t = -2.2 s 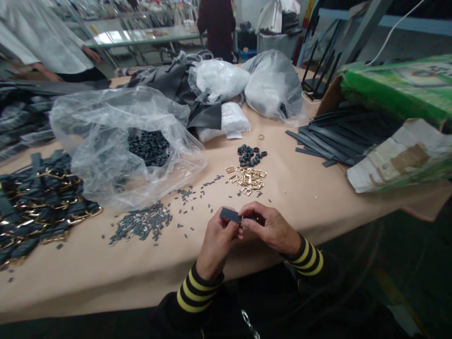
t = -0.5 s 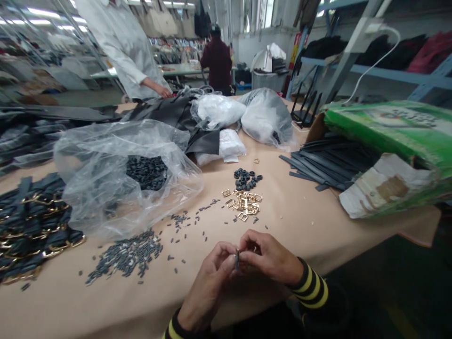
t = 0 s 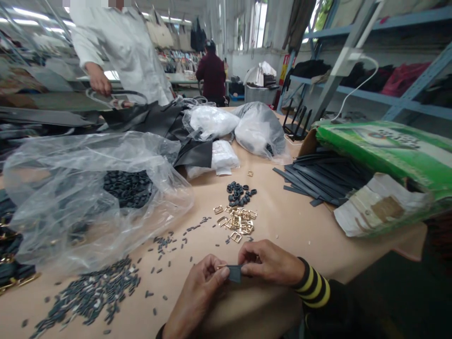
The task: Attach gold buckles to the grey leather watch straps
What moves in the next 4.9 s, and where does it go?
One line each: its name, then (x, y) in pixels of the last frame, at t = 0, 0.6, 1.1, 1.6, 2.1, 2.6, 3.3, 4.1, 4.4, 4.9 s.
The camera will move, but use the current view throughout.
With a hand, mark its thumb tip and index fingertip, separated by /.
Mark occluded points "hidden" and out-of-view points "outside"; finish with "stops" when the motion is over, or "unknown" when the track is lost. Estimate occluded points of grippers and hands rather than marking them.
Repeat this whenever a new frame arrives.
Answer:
grey leather strap: (235, 273) (251, 258) (240, 256) (244, 255) (247, 260) (249, 258) (235, 272) (247, 277) (243, 281) (241, 283)
gold buckle: (226, 268) (218, 259) (215, 264) (218, 272) hidden hidden hidden (222, 275) (221, 277) hidden
dark keeper loop: hidden hidden (251, 239) (240, 263) (242, 269) (239, 271) (231, 274) (243, 278) (242, 282) (241, 284)
left hand: (231, 268)/(224, 275) (226, 261)/(220, 259) (225, 263)/(219, 259) (227, 269)/(222, 267) (233, 276)/(229, 277) (233, 276)/(228, 276) (228, 272)/(225, 271) (233, 279)/(227, 272) (236, 276)/(228, 272) (237, 281)/(237, 280)
right hand: (243, 270)/(241, 268) (256, 194)/(255, 191) (252, 240)/(250, 238) (239, 266)/(242, 262) (243, 267)/(242, 267) (240, 273)/(237, 269) (231, 277)/(238, 275) (255, 284)/(261, 286) (248, 285)/(252, 296) (243, 282)/(246, 289)

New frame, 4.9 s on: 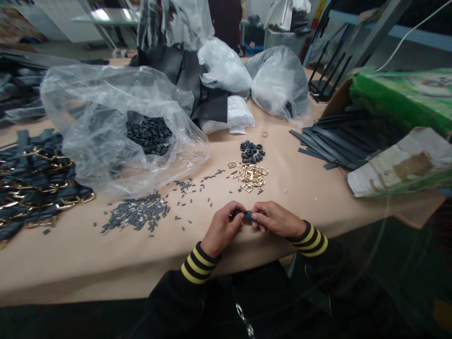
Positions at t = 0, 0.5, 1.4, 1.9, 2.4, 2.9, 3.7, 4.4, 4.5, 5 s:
grey leather strap: (249, 218) (245, 214) (251, 207) (249, 216) (251, 224) stops
grey leather strap: hidden hidden hidden (306, 133) (263, 191) (260, 200) (242, 216) (244, 214) (245, 213) (275, 186)
pile of dark keeper loops: (251, 152) (251, 152) (251, 152) (251, 152) (251, 152) (251, 152) (251, 152) (251, 152) (251, 152) (245, 144)
dark keeper loop: (249, 218) (245, 214) (236, 209) (231, 206) stops
left hand: (245, 215)/(246, 215) (243, 213)/(243, 213) (232, 198)/(230, 198) (225, 197)/(220, 188) (239, 208)/(245, 217) (238, 210)/(239, 216) (232, 206)/(233, 220) (240, 216)/(245, 221) (238, 211)/(242, 219) (271, 161)/(272, 152)
right hand: (251, 216)/(253, 222) (250, 216)/(251, 218) (304, 150)/(300, 153) (319, 143)/(319, 145) (261, 196)/(264, 200) (261, 207)/(266, 217) (246, 219)/(245, 221) (246, 218)/(243, 220) (247, 215)/(246, 217) (269, 180)/(268, 183)

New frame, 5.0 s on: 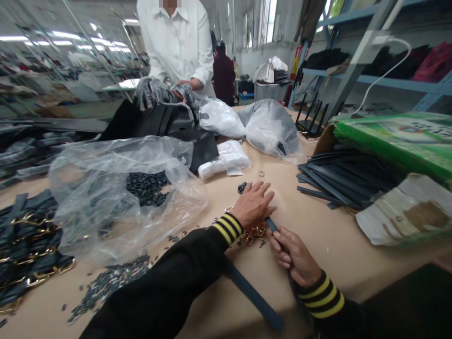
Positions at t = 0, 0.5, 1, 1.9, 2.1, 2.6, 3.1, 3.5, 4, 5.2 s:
grey leather strap: (280, 242) (284, 249) (283, 256) (248, 269) (252, 281) (253, 285) (250, 274) (264, 251) (285, 266) (265, 267)
gold buckle: hidden hidden hidden hidden hidden hidden hidden hidden (252, 242) (246, 277)
pile of dark keeper loops: (244, 188) (231, 201) (215, 218) stops
dark keeper loop: hidden hidden hidden (235, 262) (243, 275) (245, 281) hidden hidden hidden hidden
left hand: (273, 208)/(272, 197) (231, 200)/(235, 198) (210, 233)/(214, 232) (236, 268)/(235, 263) (241, 281)/(244, 279) (244, 286)/(243, 279) (259, 285)/(258, 282) (237, 225)/(238, 226) (249, 245)/(251, 247) (247, 282)/(246, 271)
right hand: (272, 234)/(271, 236) (274, 234)/(273, 236) (270, 239)/(269, 241) (253, 273)/(256, 285) (259, 285)/(261, 298) (257, 287)/(259, 300) (254, 280)/(252, 252) (263, 251)/(267, 265) (267, 255)/(267, 252) (269, 266)/(269, 277)

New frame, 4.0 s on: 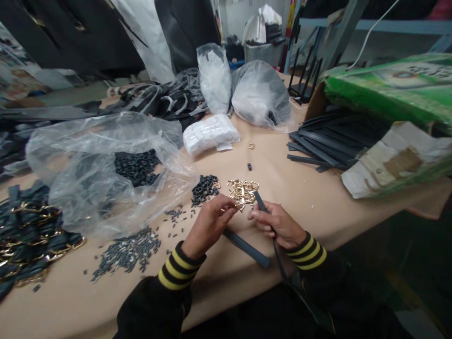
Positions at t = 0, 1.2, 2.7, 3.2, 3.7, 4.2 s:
grey leather strap: (268, 221) (252, 225) (235, 237) (234, 236) stops
gold buckle: (239, 205) (234, 232) (243, 244) stops
left hand: (236, 208)/(239, 210) (234, 236)/(234, 229) (233, 237)/(237, 239) (232, 238)/(235, 240) (232, 241)/(236, 241) (239, 242)/(234, 242)
right hand: (252, 214)/(254, 212) (256, 223)/(256, 232) (247, 245)/(242, 247) stops

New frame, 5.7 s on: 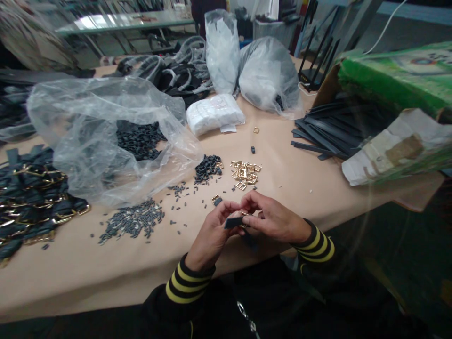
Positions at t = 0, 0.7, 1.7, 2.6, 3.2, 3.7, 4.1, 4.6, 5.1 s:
grey leather strap: (236, 222) (240, 228) (238, 216) (232, 196) (242, 201) (242, 199) (243, 198) (243, 206) (243, 222)
gold buckle: (243, 218) (240, 228) (219, 219) (208, 207) (216, 212) (218, 213) (220, 215) (224, 218) hidden
dark keeper loop: hidden hidden hidden (230, 197) hidden hidden hidden (240, 208) (244, 222)
left hand: (243, 214)/(241, 211) (240, 225)/(234, 227) (232, 219)/(229, 223) (219, 205)/(219, 212) (225, 210)/(225, 218) (227, 211)/(227, 220) (223, 213)/(231, 222) (231, 217)/(232, 222) (240, 223)/(240, 229)
right hand: (243, 220)/(241, 212) (249, 231)/(249, 232) (235, 224)/(237, 221) (228, 180)/(222, 180) (240, 210)/(237, 204) (234, 210)/(234, 211) (228, 219)/(229, 221) (246, 207)/(240, 197) (250, 226)/(252, 235)

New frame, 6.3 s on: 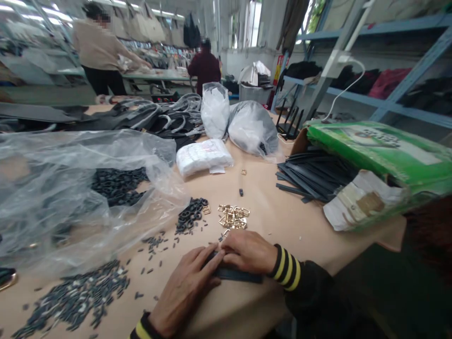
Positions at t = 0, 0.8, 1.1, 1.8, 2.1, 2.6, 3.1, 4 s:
grey leather strap: (237, 275) (237, 263) (237, 259) stops
grey leather strap: hidden (233, 264) (235, 286) (226, 292) (226, 299) (233, 264) (233, 265) (228, 279)
left hand: (216, 277)/(226, 253) (218, 263)/(225, 276) (212, 275)/(215, 291) (223, 300)/(229, 289) (219, 294)/(228, 292) (224, 291)/(225, 302) (185, 230)/(187, 233) (220, 292)/(227, 284)
right hand: (226, 256)/(227, 255) (232, 270)/(239, 286) (233, 286)/(231, 296) (227, 300)/(229, 297) (228, 304)/(230, 307) (235, 269)/(237, 272) (232, 268)/(230, 276) (232, 285)/(239, 299)

